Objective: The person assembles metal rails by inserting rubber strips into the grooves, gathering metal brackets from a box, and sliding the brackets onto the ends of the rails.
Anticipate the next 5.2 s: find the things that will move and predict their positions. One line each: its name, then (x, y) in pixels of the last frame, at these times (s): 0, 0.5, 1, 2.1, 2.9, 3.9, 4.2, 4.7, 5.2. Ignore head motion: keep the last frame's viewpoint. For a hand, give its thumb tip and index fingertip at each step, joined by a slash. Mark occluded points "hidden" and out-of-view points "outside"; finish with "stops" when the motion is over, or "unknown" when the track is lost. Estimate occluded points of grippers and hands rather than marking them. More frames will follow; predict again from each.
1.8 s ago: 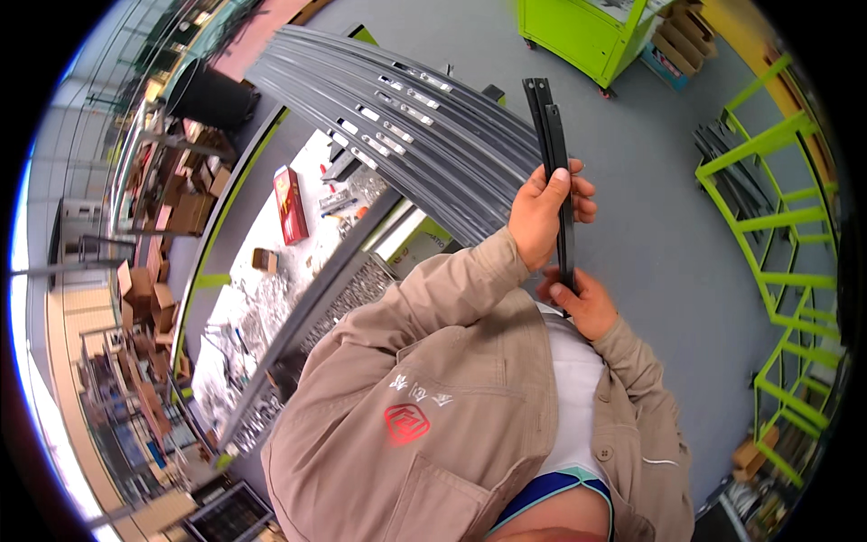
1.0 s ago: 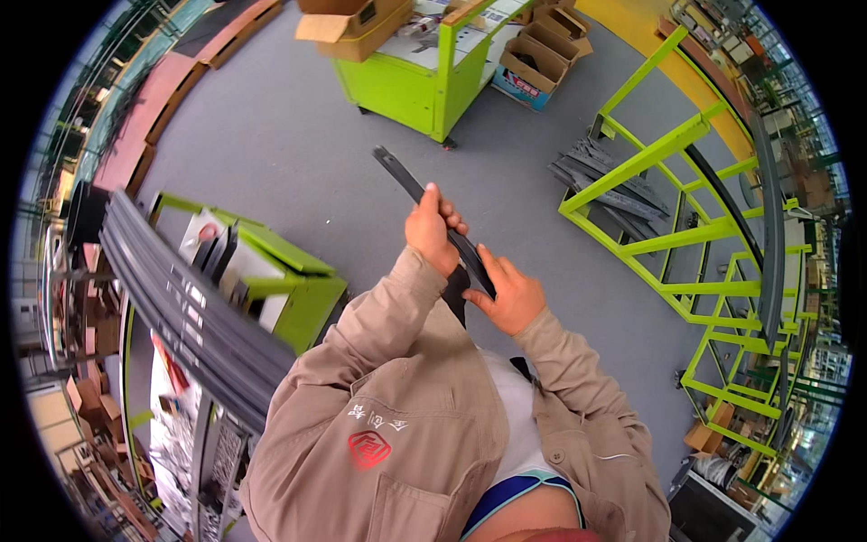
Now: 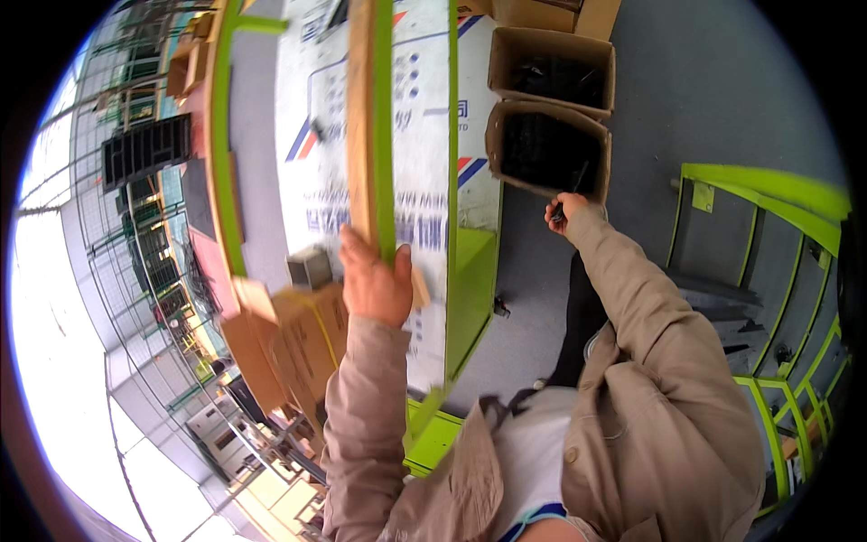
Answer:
bundle of black metal brackets: hidden hidden hidden (568, 57) (437, 508) outside outside outside (416, 530)
flat black metal bracket: hidden hidden hidden hidden hidden outside outside outside (475, 539)
left hand: (405, 251)/(342, 228) (377, 118)/(324, 121) (345, 164)/(280, 166) (394, 113)/(343, 95) (432, 523)/(438, 495) outside outside outside (425, 534)/(420, 530)
right hand: (559, 187)/(550, 200) (575, 94)/(553, 79) (584, 124)/(557, 98) (572, 25)/(565, 21) (404, 506)/(401, 498) outside outside outside outside

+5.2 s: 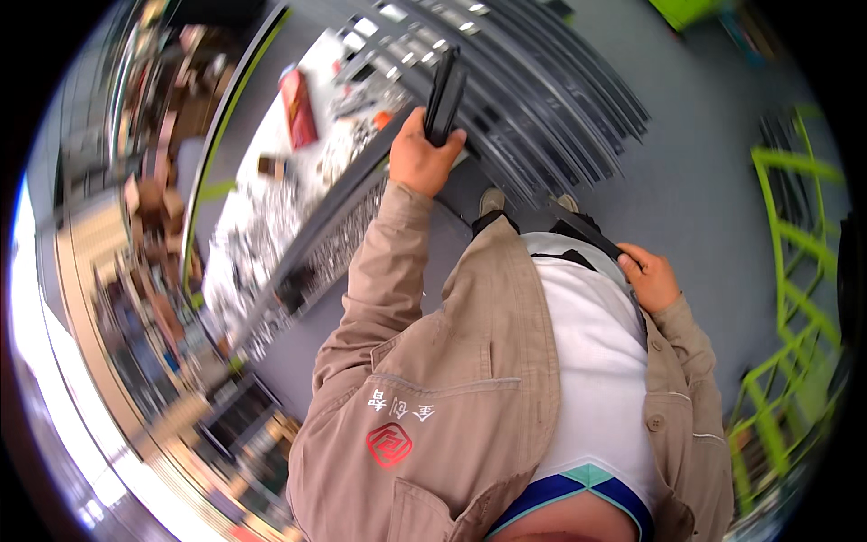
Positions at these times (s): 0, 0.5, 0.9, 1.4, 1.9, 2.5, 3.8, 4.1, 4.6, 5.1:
bundle of black metal brackets: (442, 106) (491, 108) (498, 101) (495, 100) (499, 107) (506, 108) (354, 23) (357, 31) (395, 45) (361, 12)
flat black metal bracket: (591, 234) (559, 260) (561, 250) (551, 221) (570, 233) (573, 217) (503, 162) (469, 123) (448, 111) (438, 101)
left hand: (459, 138)/(442, 125) (493, 138)/(475, 116) (496, 133)/(477, 113) (495, 133)/(474, 112) (498, 136)/(480, 116) (504, 136)/(489, 120) (370, 37)/(364, 42) (374, 42)/(370, 45) (399, 58)/(391, 59) (361, 26)/(352, 23)
right hand: (622, 260)/(618, 250) (572, 287)/(575, 279) (577, 282)/(577, 273) (578, 251)/(575, 241) (602, 275)/(595, 282) (606, 254)/(601, 260) (520, 185)/(536, 160) (487, 139)/(488, 122) (480, 130)/(486, 114) (474, 122)/(481, 115)

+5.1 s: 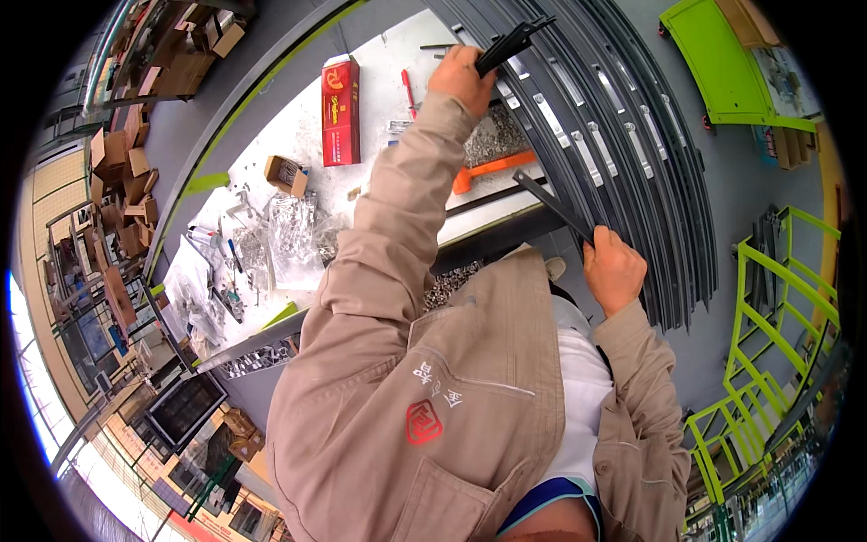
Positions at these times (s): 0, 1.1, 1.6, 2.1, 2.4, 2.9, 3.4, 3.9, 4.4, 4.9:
bundle of black metal brackets: (501, 50) (504, 215) (614, 190) (636, 209) (633, 217) (635, 223) (640, 234) (651, 250) (654, 301) (650, 254)
flat black metal bracket: (555, 206) (616, 240) (634, 344) (614, 331) (614, 330) (607, 310) (599, 301) hidden hidden hidden
flat black metal bracket: hidden hidden hidden hidden hidden hidden hidden hidden (667, 293) (623, 361)
left hand: (494, 69)/(483, 58) (533, 214)/(533, 208) (606, 220)/(594, 200) (626, 232)/(618, 202) (627, 243)/(611, 206) (624, 246)/(610, 208) (624, 248)/(613, 219) (635, 260)/(627, 235) (672, 297)/(675, 294) (633, 274)/(630, 250)
right hand: (586, 245)/(600, 248) (621, 257)/(625, 242) (638, 379)/(635, 369) (619, 355)/(619, 341) (618, 358)/(613, 348) (618, 340)/(612, 326) (614, 325)/(603, 320) (614, 330)/(600, 330) (626, 348)/(621, 341) (630, 385)/(629, 378)

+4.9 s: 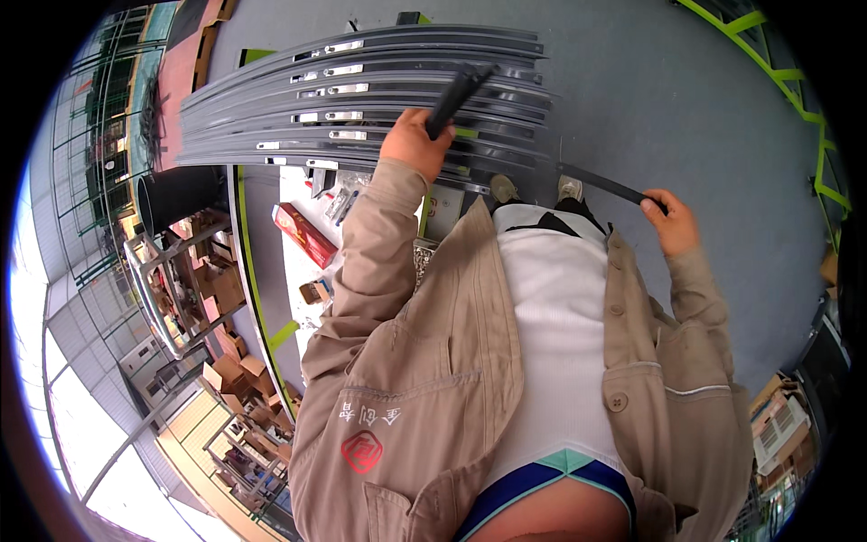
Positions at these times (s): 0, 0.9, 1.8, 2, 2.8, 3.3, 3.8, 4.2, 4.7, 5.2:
bundle of black metal brackets: (451, 103) (464, 109) (449, 90) (477, 116) (498, 124) (421, 81) (461, 84) (461, 82) (470, 81) (471, 87)
flat black metal bracket: (610, 187) (547, 165) (512, 156) hidden hidden hidden hidden hidden hidden hidden
flat black metal bracket: hidden hidden hidden hidden (518, 108) (597, 153) (575, 152) (569, 146) (545, 137) hidden
left hand: (454, 130)/(441, 121) (463, 137)/(446, 131) (466, 121)/(461, 119) (479, 97)/(498, 86) (521, 112)/(520, 114) (450, 95)/(441, 99) (468, 108)/(444, 100) (471, 108)/(445, 100) (474, 107)/(446, 96) (484, 75)/(497, 80)
right hand: (642, 201)/(641, 195) (588, 182)/(582, 172) (552, 172)/(551, 179) (511, 177)/(515, 173) (525, 161)/(528, 153) (632, 175)/(626, 162) (613, 166)/(611, 161) (608, 155)/(604, 145) (592, 160)/(582, 153) (520, 157)/(522, 149)

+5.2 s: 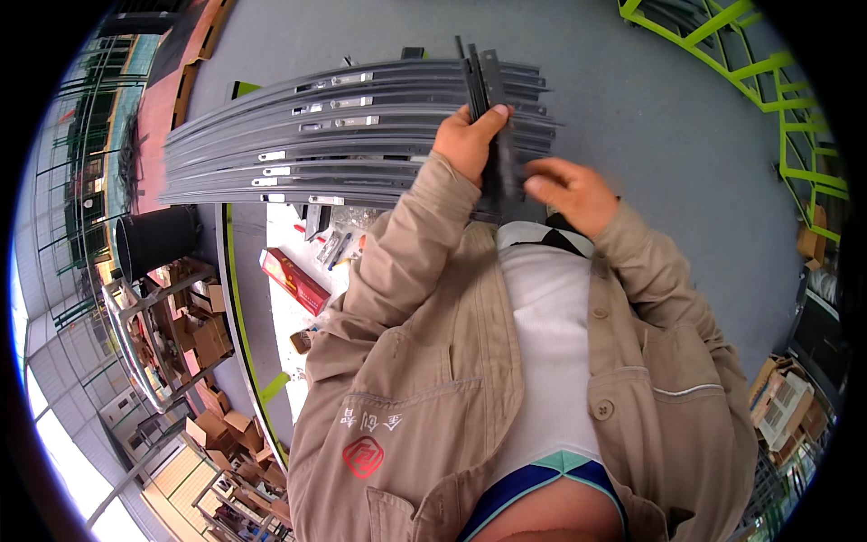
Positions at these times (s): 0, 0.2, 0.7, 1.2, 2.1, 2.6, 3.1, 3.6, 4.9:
bundle of black metal brackets: (485, 119) (485, 116) (476, 105) (481, 108) stops
flat black metal bracket: (501, 125) (521, 113) (584, 177) (581, 166) (590, 148) (591, 150) (593, 151) (592, 154) (583, 149)
left hand: (498, 107)/(507, 112) (504, 104)/(513, 104) (484, 122)/(464, 108) (491, 129)/(469, 109) (491, 128)/(470, 109) (489, 122)/(471, 108) (491, 118)/(470, 110) stops
right hand: (533, 184)/(530, 177) (546, 159)/(539, 162) (621, 178)/(616, 185) (616, 167)/(611, 174) (623, 154)/(619, 161) (624, 152)/(621, 160) (625, 153)/(620, 161) (623, 155)/(619, 162) (618, 157)/(616, 161)

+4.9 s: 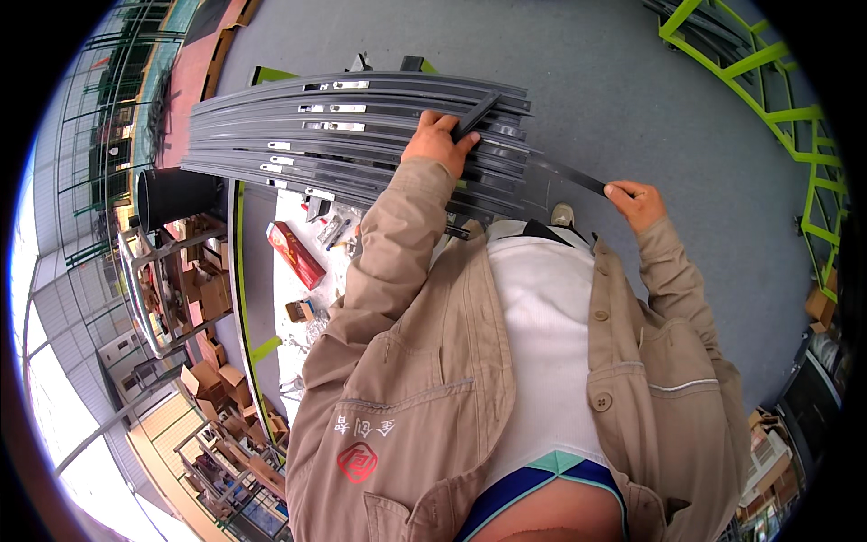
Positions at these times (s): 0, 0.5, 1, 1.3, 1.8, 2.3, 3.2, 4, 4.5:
bundle of black metal brackets: (473, 118) (475, 122) (470, 120) (474, 121) (465, 98) (470, 132) (460, 114) (464, 112) (471, 112)
flat black metal bracket: (572, 175) (571, 175) (505, 148) (541, 167) (493, 170) hidden hidden hidden hidden
flat black metal bracket: hidden hidden hidden hidden hidden (505, 124) (575, 156) (572, 155) (532, 140)
left hand: (477, 135)/(456, 127) (474, 136)/(458, 127) (472, 136)/(454, 125) (473, 138)/(457, 128) (481, 115)/(476, 114) (472, 105)/(486, 103) (464, 134)/(454, 129) stops
right hand: (608, 188)/(608, 192) (608, 181)/(605, 187) (540, 159)/(537, 166) (576, 187)/(567, 187) (523, 192)/(535, 190) (553, 165)/(541, 168) (619, 175)/(615, 172) (618, 168)/(610, 171) (569, 149)/(563, 151)

